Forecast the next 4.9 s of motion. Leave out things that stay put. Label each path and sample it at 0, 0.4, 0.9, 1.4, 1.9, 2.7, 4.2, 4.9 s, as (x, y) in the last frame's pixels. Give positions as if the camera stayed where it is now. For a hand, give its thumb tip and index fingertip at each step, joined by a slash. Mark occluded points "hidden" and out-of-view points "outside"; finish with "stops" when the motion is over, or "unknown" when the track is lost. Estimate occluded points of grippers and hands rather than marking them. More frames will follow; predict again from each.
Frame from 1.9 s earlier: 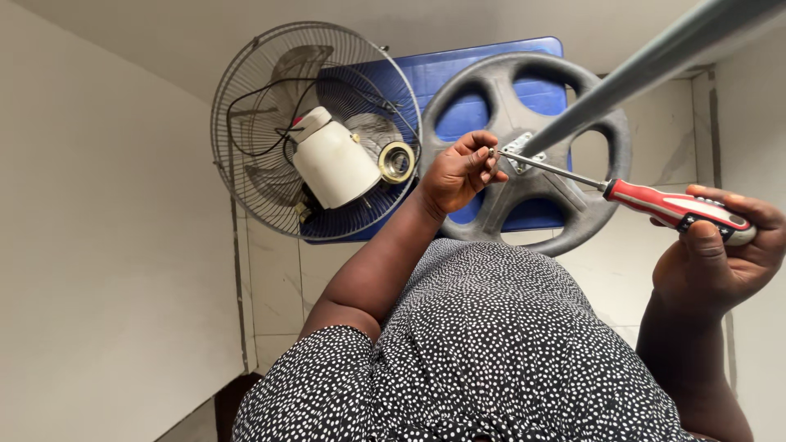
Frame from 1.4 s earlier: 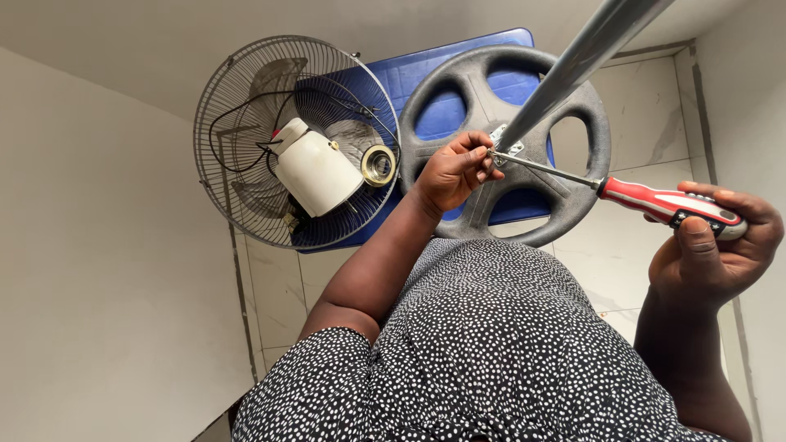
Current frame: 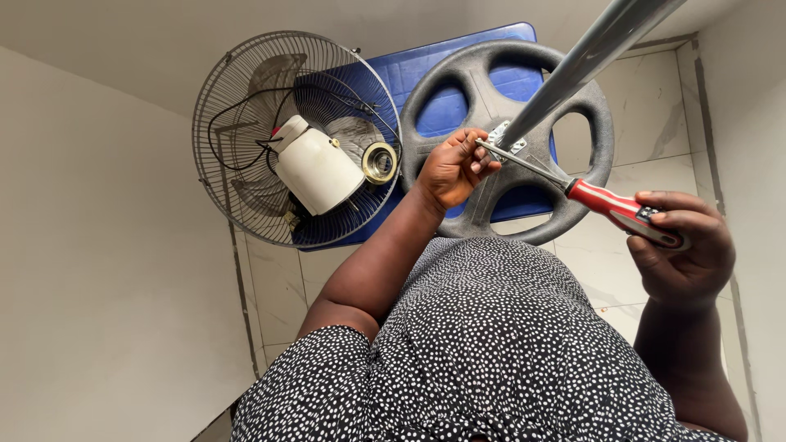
red and white screwdriver: (585, 193) (597, 191) (592, 191) (594, 191) (594, 189) (552, 197) (590, 206) (582, 204)
grey fan stand with round base and pole: (506, 141) (506, 141) (506, 141) (506, 141) (506, 141) (506, 141) (476, 144) (477, 141)
small screw: (479, 141) (478, 136) (480, 138) (485, 140) (484, 141) (468, 133) (503, 153) (498, 156)
left hand: (472, 133)/(483, 135) (469, 129)/(480, 133) (473, 129)/(483, 134) (475, 129)/(486, 134) (478, 134)/(485, 136) (454, 122)/(470, 125) (495, 138)/(509, 98) (498, 117)/(498, 98)
right hand: (629, 237)/(660, 218) (641, 237)/(686, 218) (640, 235)/(679, 215) (640, 235)/(681, 214) (635, 219)/(668, 211) (573, 226)/(594, 206) (620, 225)/(629, 214) (609, 221)/(618, 211)

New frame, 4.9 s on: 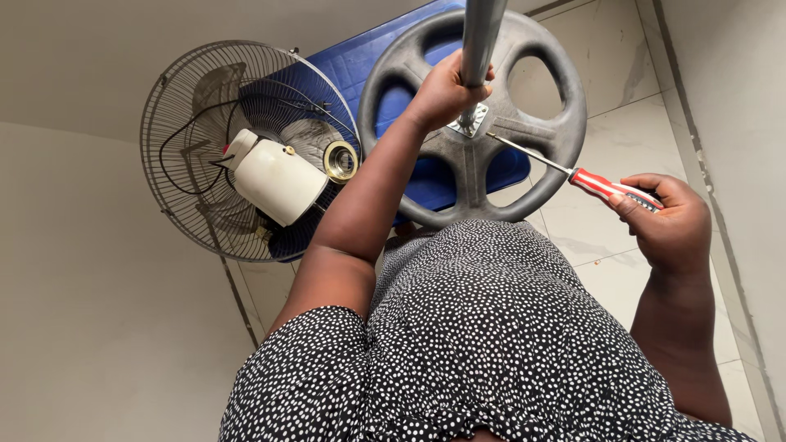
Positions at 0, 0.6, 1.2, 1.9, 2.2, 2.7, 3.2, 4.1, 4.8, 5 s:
red and white screwdriver: (583, 179) (569, 184) (560, 179) (538, 158) (531, 145) (526, 146) (505, 145) (494, 145) (493, 154) (499, 153)
small screw: (491, 134) (481, 141) (472, 140) hidden hidden hidden hidden hidden hidden hidden
left hand: (490, 91)/(489, 71) (494, 66)/(476, 56) (508, 76)/(482, 66) (519, 80)/(491, 66) (527, 86)/(499, 66) (510, 113)/(495, 85) (476, 159)/(475, 147) (485, 160)/(475, 157) (479, 154)/(481, 155) (477, 154)/(481, 155)
right hand: (613, 195)/(624, 183) (598, 199)/(608, 189) (586, 192)/(600, 180) (552, 175)/(572, 163) (541, 159)/(562, 151) (534, 156)/(553, 144) (513, 155)/(521, 141) (493, 129)/(516, 120) (500, 173)/(491, 140) (516, 163)/(499, 156)

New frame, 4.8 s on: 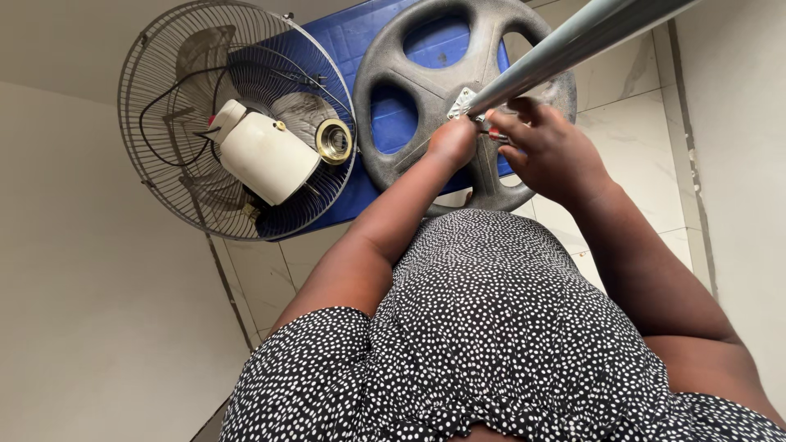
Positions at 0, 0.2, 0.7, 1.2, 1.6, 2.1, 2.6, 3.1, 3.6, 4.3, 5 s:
red and white screwdriver: (495, 133) (500, 131) (502, 123) (508, 127) (515, 129) (501, 146) (491, 144) (481, 142) (472, 140) (468, 141) (464, 137)
left hand: (476, 132)/(478, 133) (475, 133)/(478, 133) (501, 137)/(489, 120) (508, 141)/(514, 120) (517, 147)/(529, 119) (505, 158)/(520, 132) (474, 165)/(482, 151) (470, 160)/(480, 141) (471, 157)/(474, 143) (444, 147)/(436, 138) (463, 148)/(466, 136)
right hand: (502, 152)/(493, 118) (518, 141)/(500, 134) (511, 116)/(539, 124) (512, 144)/(519, 121) (507, 148)/(532, 107) (496, 165)/(501, 132) (466, 179)/(455, 151) (473, 168)/(463, 155) (473, 152)/(479, 139) (467, 151)/(502, 160) (482, 153)/(475, 137)

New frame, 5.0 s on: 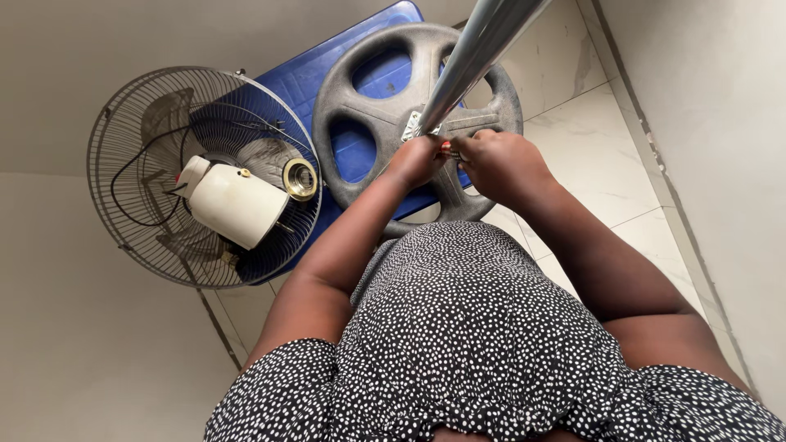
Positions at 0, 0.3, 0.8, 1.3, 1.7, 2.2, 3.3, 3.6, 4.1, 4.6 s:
red and white screwdriver: (446, 147) (457, 143) (460, 140) (463, 137) (468, 142) (473, 148) (465, 143) stops
left hand: (448, 158)/(450, 146) (469, 149)/(466, 130) (471, 157)/(474, 146) (446, 148)/(474, 131) (480, 163)/(478, 134) (485, 163)/(488, 150) (475, 154)/(475, 136) (475, 156)/(479, 134) (471, 155)/(478, 131) (479, 152)/(483, 122)
right hand: (464, 161)/(456, 146) (451, 152)/(472, 141) (464, 158)/(456, 132) (480, 151)/(480, 138) (490, 145)/(483, 139) (473, 162)/(491, 153) (467, 146)/(466, 129) (462, 153)/(475, 137) (458, 154)/(469, 124) (458, 150)/(472, 125)

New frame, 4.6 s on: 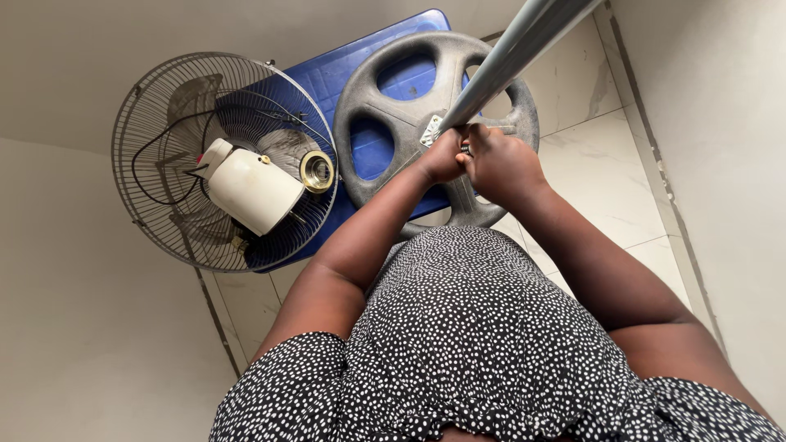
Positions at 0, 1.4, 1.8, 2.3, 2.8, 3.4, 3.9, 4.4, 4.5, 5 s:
red and white screwdriver: (465, 149) (533, 156) (563, 147) (564, 138) (557, 144) (523, 168) (473, 171) (402, 157) stops
grey fan stand with round base and pole: (438, 130) (439, 136) (438, 127) (446, 128) (436, 129) (424, 126) (400, 128) stops
brass-coloured collar ring: (317, 171) (317, 171) (317, 171) (317, 171) (317, 171) (317, 171) (317, 171) (317, 171) (304, 157) (315, 161)
left hand: (480, 163)/(486, 134) (478, 127)/(466, 97) (460, 113)/(460, 89) (452, 105)/(457, 82) (446, 117)/(465, 97) (454, 118)/(451, 72) (371, 165)/(363, 152) (366, 170)/(363, 163) (368, 172)/(360, 160) (371, 163)/(366, 163)
right hand: (460, 159)/(475, 136) (584, 147)/(582, 150) (608, 160)/(582, 164) (606, 158)/(587, 174) (577, 173)/(550, 167) (543, 192)/(529, 187) (493, 198)/(481, 186) (407, 180)/(405, 174) (403, 180)/(402, 173) (400, 180)/(401, 165)

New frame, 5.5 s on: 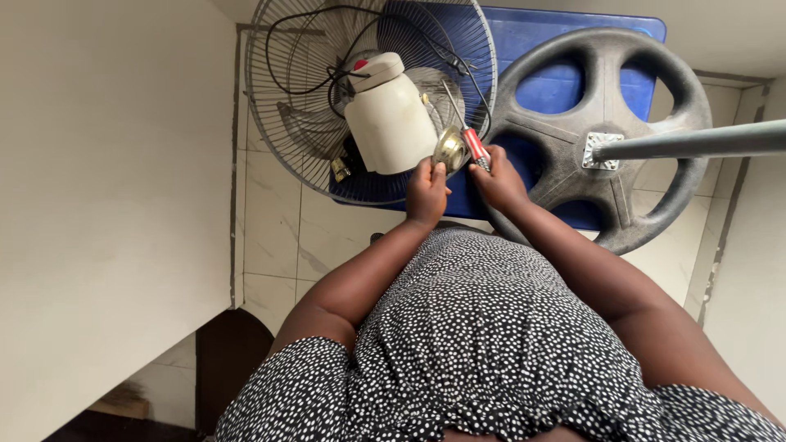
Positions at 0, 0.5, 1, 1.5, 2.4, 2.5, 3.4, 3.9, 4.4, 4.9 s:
red and white screwdriver: (470, 138) (457, 130) (436, 134) stops
brass-coloured collar ring: (450, 150) (445, 159) (443, 151) (465, 154) hidden hidden hidden hidden hidden hidden
left hand: (443, 165)/(444, 162) (434, 167)/(438, 163) (430, 159)/(434, 154) (439, 150)/(438, 136) outside outside unknown
right hand: (472, 165)/(485, 149) (456, 168)/(471, 137) (451, 182)/(471, 134) (458, 182)/(481, 124) outside outside unknown

